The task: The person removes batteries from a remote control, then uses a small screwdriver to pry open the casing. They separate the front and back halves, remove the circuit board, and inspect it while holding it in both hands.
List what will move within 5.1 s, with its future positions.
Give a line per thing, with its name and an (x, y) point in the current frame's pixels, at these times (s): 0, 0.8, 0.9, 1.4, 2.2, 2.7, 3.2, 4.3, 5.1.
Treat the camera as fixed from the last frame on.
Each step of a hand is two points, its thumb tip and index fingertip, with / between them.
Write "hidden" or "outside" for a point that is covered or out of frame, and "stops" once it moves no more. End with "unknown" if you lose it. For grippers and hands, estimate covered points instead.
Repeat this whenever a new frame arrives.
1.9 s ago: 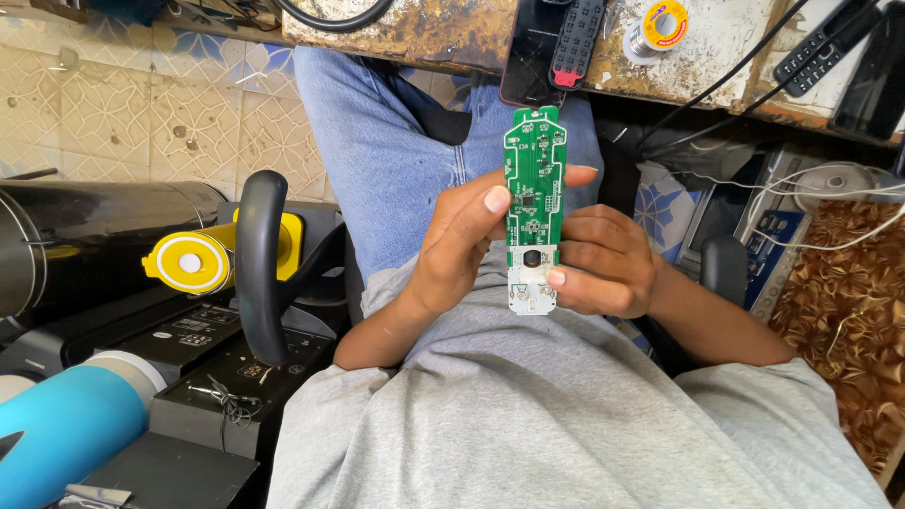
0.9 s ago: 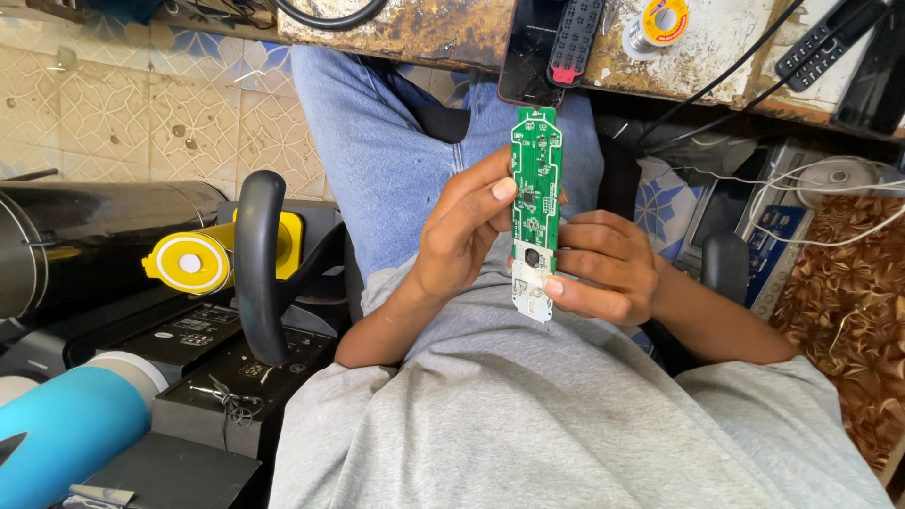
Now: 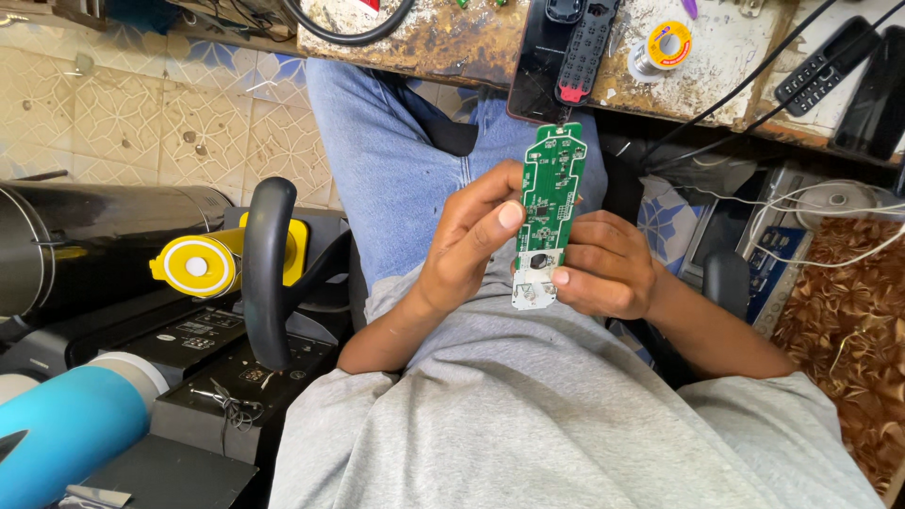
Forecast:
green and white remote circuit board: (546, 218) (545, 215) (545, 215) (543, 214) (543, 212) (544, 210) (543, 212) (508, 210) (502, 211)
left hand: (514, 207)/(557, 197) (512, 208)/(558, 200) (513, 208)/(558, 201) (515, 206)/(557, 200) (516, 205)/(556, 198) (516, 202)/(551, 197) (519, 200)/(575, 170) (513, 179)/(494, 179) (509, 181)/(491, 182)
right hand: (551, 287)/(547, 286) (551, 285)/(547, 285) (551, 285)/(546, 285) (551, 285)/(545, 285) (550, 284)/(544, 284) (547, 281)/(542, 278) (543, 286)/(542, 276) (525, 312)/(535, 267) (523, 315)/(530, 268)

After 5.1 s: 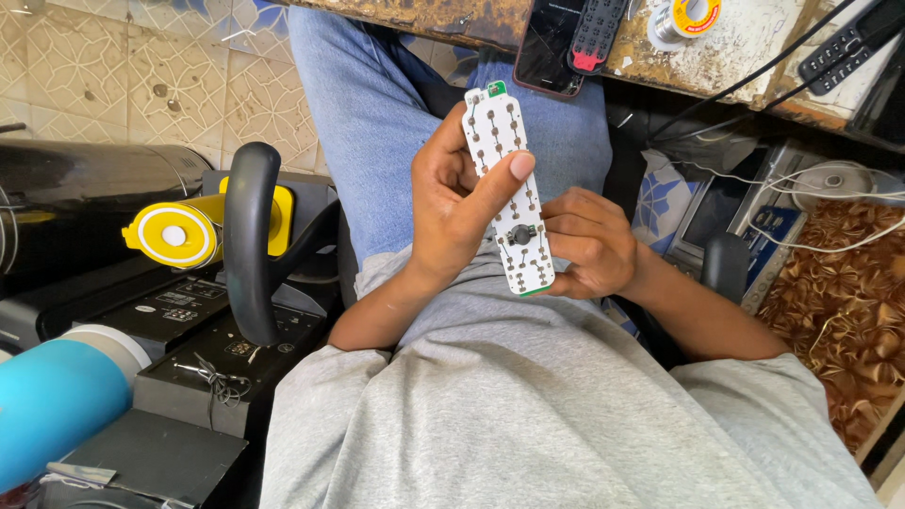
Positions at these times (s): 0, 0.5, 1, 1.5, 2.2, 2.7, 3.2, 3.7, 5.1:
green and white remote circuit board: (511, 191) (518, 193) (535, 202) (511, 214) (503, 226) (502, 221) (446, 208) (449, 225) (448, 195)
left hand: (521, 159)/(502, 159) (537, 172)/(506, 175) (555, 193)/(534, 185) (486, 176)/(529, 180) (484, 191)/(518, 203) (484, 184)/(516, 199) (414, 149)/(415, 174) (394, 140)/(431, 199) (401, 112)/(430, 153)
right hand: (527, 303)/(536, 253) (564, 274)/(540, 257) (553, 271)/(548, 252) (529, 265)/(532, 255) (518, 271)/(521, 259) (518, 269)/(520, 258) (507, 308)/(520, 274) (504, 317)/(521, 298) (497, 290)/(514, 261)

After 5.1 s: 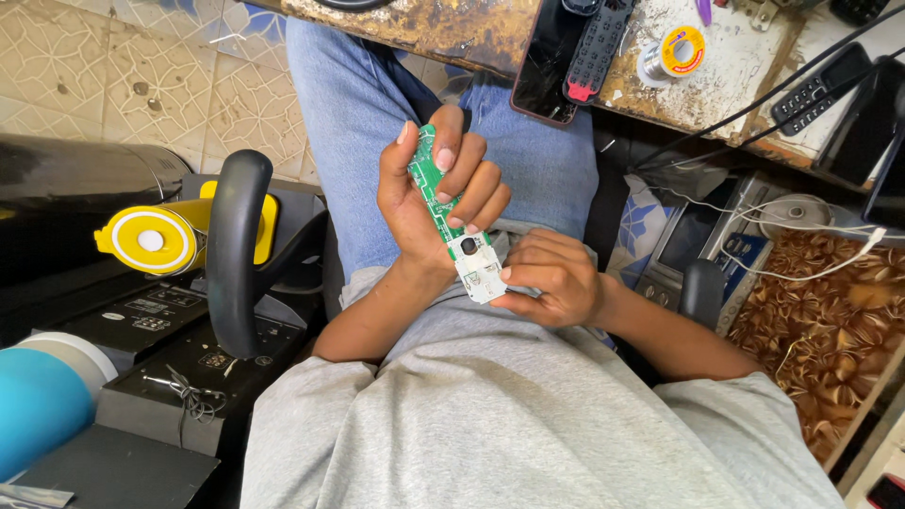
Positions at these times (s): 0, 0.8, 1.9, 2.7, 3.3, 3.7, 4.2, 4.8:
green and white remote circuit board: (452, 215) (452, 213) (448, 216) (452, 213) (460, 216) (493, 163) (467, 149) (490, 155)
solder wire spool with yellow label: (672, 57) (672, 57) (672, 57) (672, 57) (672, 57) (672, 57) (672, 57) (731, 41)
left hand: (415, 134)/(440, 175) (412, 131)/(436, 167) (407, 145)/(451, 187) (414, 136)/(458, 182) (426, 136)/(520, 146) (488, 146)/(574, 153) (458, 120)/(527, 156) (488, 125)/(544, 163)
right hand: (493, 309)/(511, 281) (495, 302)/(500, 278) (487, 303)/(504, 282) (488, 304)/(506, 281) (493, 309)/(509, 285) (507, 269)/(521, 250) (630, 82)/(690, 35) (725, 84)/(737, 24)

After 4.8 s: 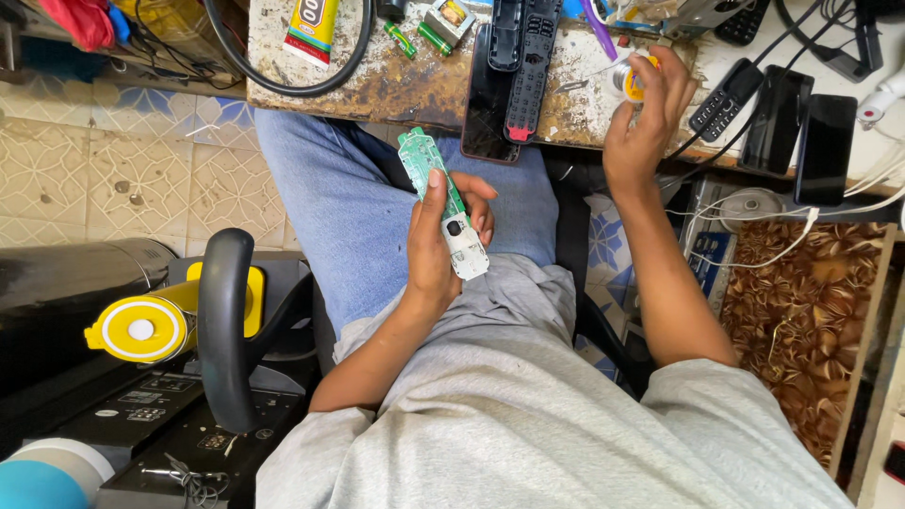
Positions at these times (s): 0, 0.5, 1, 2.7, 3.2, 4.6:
green and white remote circuit board: (444, 204) (421, 177) (437, 183) (363, 163) (346, 170) (344, 172)
solder wire spool with yellow label: (633, 79) (534, 115) (441, 94) (430, 91) stops
corded soldering iron: hidden hidden hidden hidden (541, 190) (474, 205)
left hand: (437, 179)/(493, 204) (423, 155)/(459, 169) (437, 163)/(472, 154) (314, 162)/(381, 123) (299, 169)/(348, 147) (300, 171)/(348, 150)
right hand: (639, 113)/(633, 66) (553, 134)/(530, 114) (479, 112)/(427, 105) outside (545, 209)/(559, 193) (478, 228)/(476, 220)

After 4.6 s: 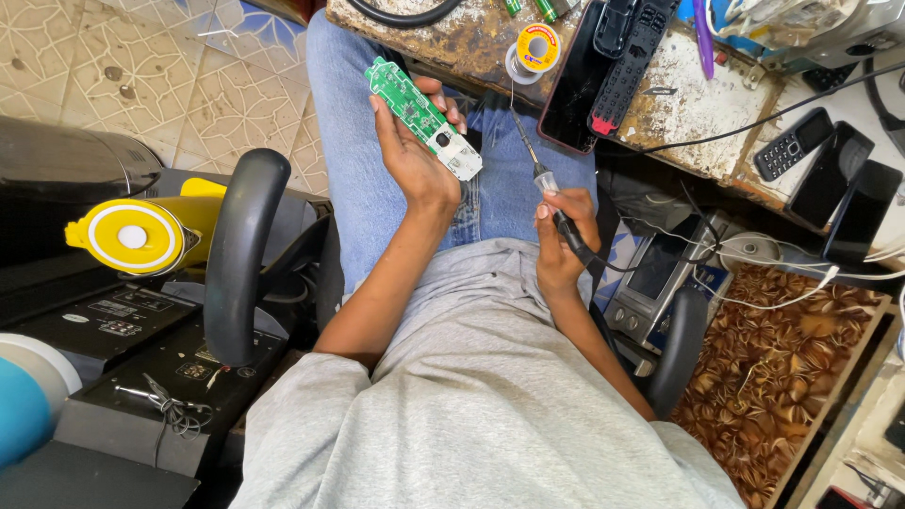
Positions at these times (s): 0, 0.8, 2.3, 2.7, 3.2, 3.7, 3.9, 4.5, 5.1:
green and white remote circuit board: (426, 120) (427, 120) (477, 228) (477, 227) (471, 224) stops
corded soldering iron: (549, 189) (549, 188) (681, 263) (678, 274) (671, 278) (669, 287) (668, 290) (669, 296) (666, 302)
left hand: (378, 107)/(437, 98) (380, 107)/(439, 98) (426, 193)/(517, 215) (426, 195)/(518, 214) (424, 194)/(512, 212) (422, 192)/(510, 210) stops
right hand: (546, 214)/(546, 205) (547, 213)/(546, 203) (734, 273)/(697, 262) (733, 290)/(707, 270) (724, 293)/(706, 274) (716, 308)/(704, 281) (713, 313)/(708, 287) (716, 323)/(715, 298) (710, 331)/(714, 304)

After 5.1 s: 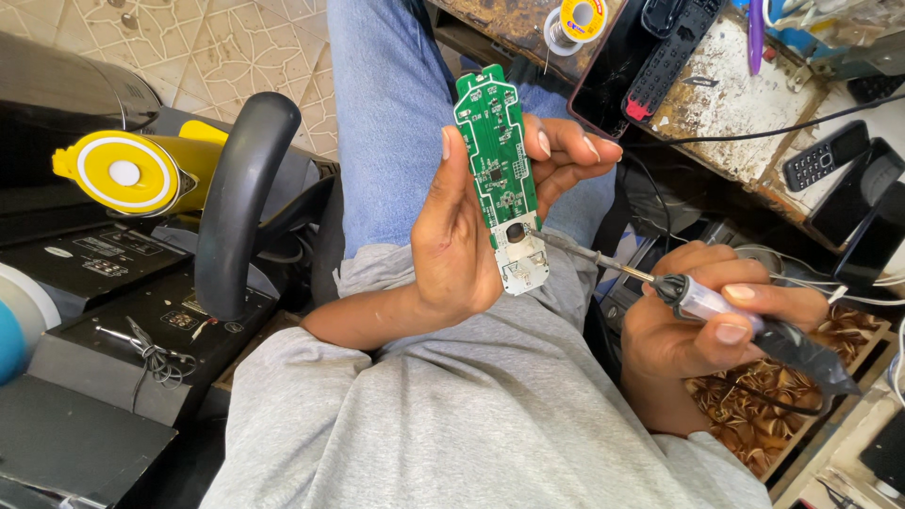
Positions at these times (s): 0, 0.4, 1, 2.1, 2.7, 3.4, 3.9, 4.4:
green and white remote circuit board: (502, 181) (503, 180) (515, 184) (517, 183) (514, 183) (516, 183) (517, 182) (530, 188)
corded soldering iron: (694, 297) (723, 301) (706, 298) (702, 292) (701, 291) (700, 297) (700, 302) (720, 304)
left hand: (451, 138)/(546, 168) (454, 134)/(550, 167) (469, 139)/(562, 174) (470, 138)/(564, 176) (471, 139)/(563, 176) (473, 140)/(564, 177) (475, 140)/(566, 177) (492, 139)/(580, 189)
right hand: (744, 332)/(744, 305) (781, 332)/(766, 305) (764, 327)/(754, 299) (761, 321)/(748, 295) (760, 321)/(747, 296) (755, 326)/(748, 301) (753, 339)/(749, 311) (775, 335)/(763, 305)

